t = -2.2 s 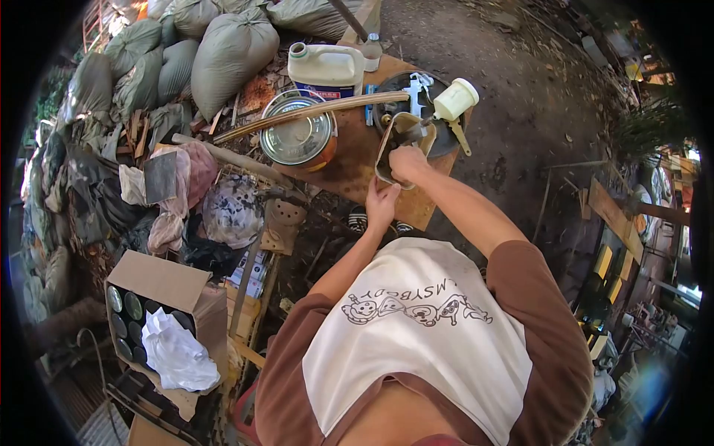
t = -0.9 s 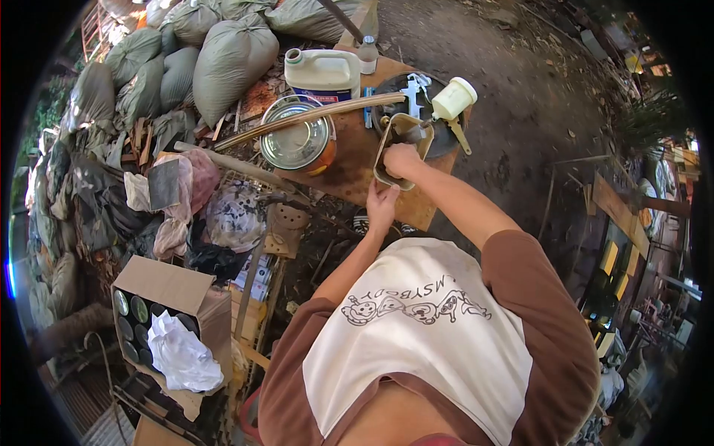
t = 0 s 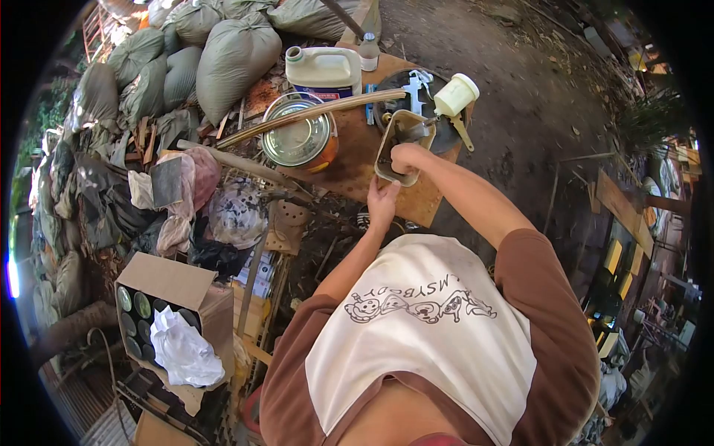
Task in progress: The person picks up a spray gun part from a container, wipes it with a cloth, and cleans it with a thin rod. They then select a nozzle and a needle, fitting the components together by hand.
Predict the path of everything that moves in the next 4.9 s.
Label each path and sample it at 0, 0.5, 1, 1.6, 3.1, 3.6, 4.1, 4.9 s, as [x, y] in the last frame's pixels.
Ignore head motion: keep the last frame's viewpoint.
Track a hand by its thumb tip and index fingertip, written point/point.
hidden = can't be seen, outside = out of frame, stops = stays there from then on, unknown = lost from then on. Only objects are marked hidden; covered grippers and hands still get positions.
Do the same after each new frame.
small metal spray nozzle: hidden hidden hidden [396, 164] [312, 236] [271, 276] [249, 236] [222, 109]
dark air blow gun with coiled hose: hidden hidden hidden hidden hidden [282, 198] [318, 185] [247, 107]
thin metal cleaning rod: hidden [389, 166] [394, 163] [408, 161] hidden hidden hidden hidden
left hand: [397, 178]/[376, 172] [387, 179]/[371, 171] [385, 167]/[386, 153] [397, 166]/[395, 155] [314, 233]/[308, 226] [274, 272]/[267, 267] [255, 230]/[244, 226] [217, 105]/[212, 96]
right hand: [409, 167]/[409, 168] [410, 164]/[402, 166] [413, 157]/[401, 160] [431, 155]/[418, 155] [433, 189]/[433, 183] [280, 212]/[288, 193] [306, 193]/[300, 188] [227, 112]/[245, 114]

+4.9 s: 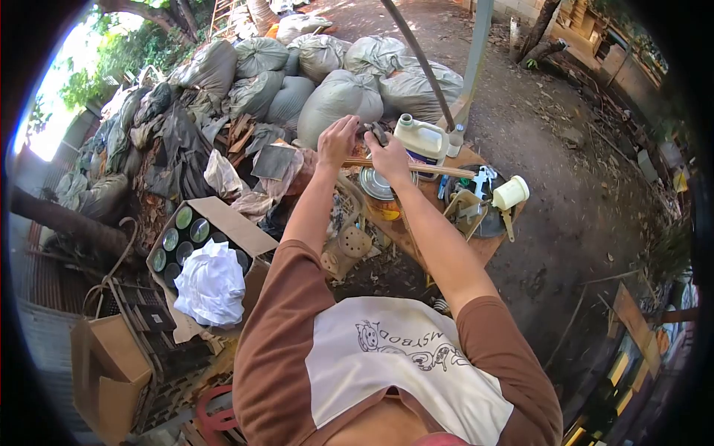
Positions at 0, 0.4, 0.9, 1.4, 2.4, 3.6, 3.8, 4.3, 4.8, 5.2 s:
small metal spray nozzle: [359, 127] [366, 127] [376, 127] [379, 130] [533, 326] [537, 343] [535, 342] stops
dark air blow gun with coiled hose: [378, 134] [385, 136] [395, 134] [398, 136] [537, 350] [542, 359] stops
left hand: [357, 123]/[357, 115] [364, 122]/[363, 115] [375, 123]/[373, 117] [376, 127]/[376, 119] [533, 326]/[537, 323] [533, 344]/[537, 343] stops
right hand: [367, 129]/[372, 138] [374, 133]/[381, 143] [382, 130]/[386, 141] [382, 136]/[386, 140] [537, 347]/[536, 348] [542, 356]/[540, 359] stops

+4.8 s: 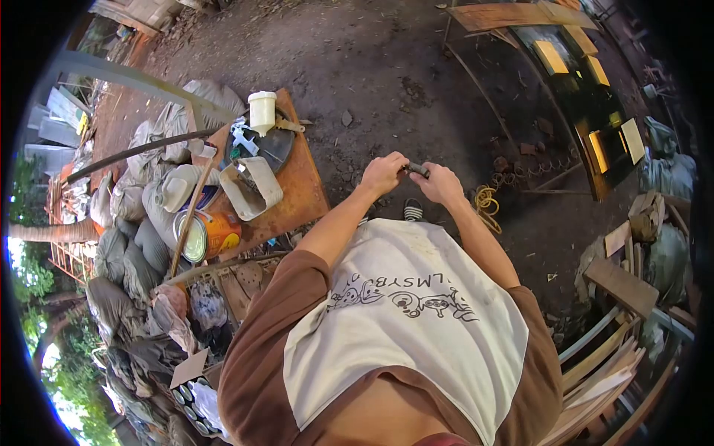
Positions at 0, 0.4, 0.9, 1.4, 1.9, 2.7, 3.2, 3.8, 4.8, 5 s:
left hand: [403, 170]/[406, 160] [402, 169]/[405, 161] [401, 156]/[405, 152] [398, 153]/[404, 150] [398, 154]/[404, 151] [399, 150]/[401, 154] [395, 152]/[399, 159] [394, 158]/[398, 156] [398, 153]/[399, 165] [395, 149]/[395, 161]

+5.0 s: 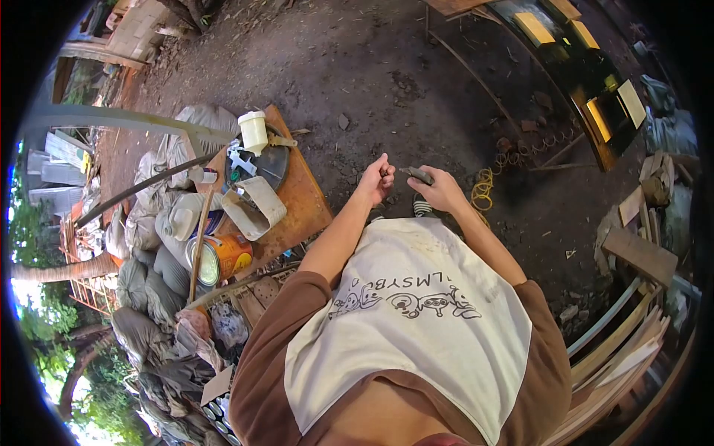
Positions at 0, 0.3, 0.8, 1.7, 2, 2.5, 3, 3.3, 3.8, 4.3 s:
small metal spray nozzle: [388, 169] [395, 168] [397, 169] [388, 179] [388, 181] [373, 185] [350, 188] [339, 189] [340, 180] [327, 178]
dark air blow gun with coiled hose: [419, 175] [417, 177] [416, 179] [407, 181] [403, 180] [387, 183] [354, 197] [341, 200] [341, 183] [328, 170]
left hand: [385, 152]/[386, 164] [391, 153]/[393, 156] [392, 153]/[396, 162] [388, 164]/[394, 171] [387, 170]/[392, 176] [368, 172]/[375, 176] [342, 176]/[348, 179] [329, 180]/[336, 182] [327, 169]/[343, 166] [313, 169]/[323, 166]
right hand: [410, 179]/[417, 178] [410, 179]/[416, 176] [409, 179]/[416, 176] [401, 183]/[410, 181] [397, 184]/[407, 183] [382, 186]/[393, 184] [348, 202]/[360, 197] [333, 205]/[346, 201] [334, 189]/[346, 184] [320, 176]/[330, 167]

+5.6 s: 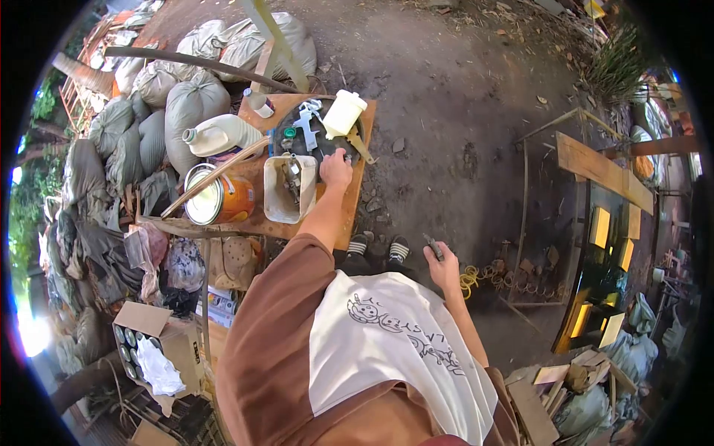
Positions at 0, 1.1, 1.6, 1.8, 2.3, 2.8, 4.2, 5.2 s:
dark air blow gun with coiled hose: [435, 249] [339, 236] [260, 256] [227, 263] [197, 257] [217, 249] hidden hidden
left hand: [349, 159]/[344, 151] [308, 257]/[308, 253] [298, 273]/[302, 260] [267, 264]/[269, 253] [223, 255]/[224, 249] [229, 249]/[234, 248] [267, 185]/[259, 177] [276, 177]/[269, 166]
right hand: [427, 246]/[431, 244] [331, 243]/[333, 232] [259, 264]/[254, 246] [227, 271]/[219, 253] [200, 264]/[191, 245] [221, 260]/[217, 247] [338, 175]/[342, 173] [283, 206]/[288, 206]

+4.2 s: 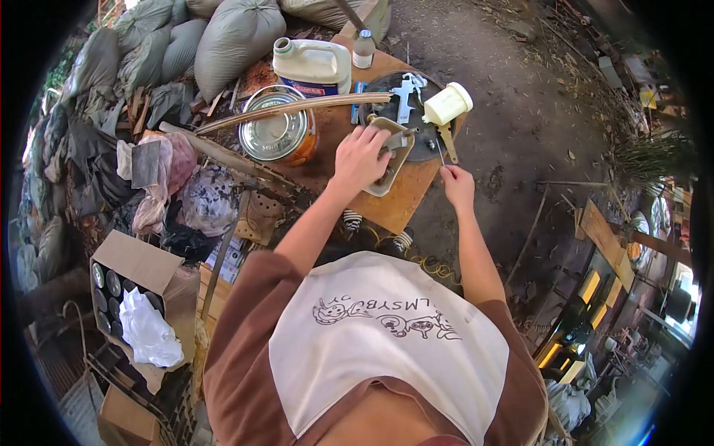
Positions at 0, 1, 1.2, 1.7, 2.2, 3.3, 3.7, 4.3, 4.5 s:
right hand: [443, 167]/[443, 166] [385, 177]/[389, 178] [380, 175]/[385, 176] [382, 171]/[387, 175] [374, 175]/[374, 171] [376, 168]/[377, 169] [375, 164]/[376, 161] [373, 168]/[373, 167] [377, 166]/[379, 164]

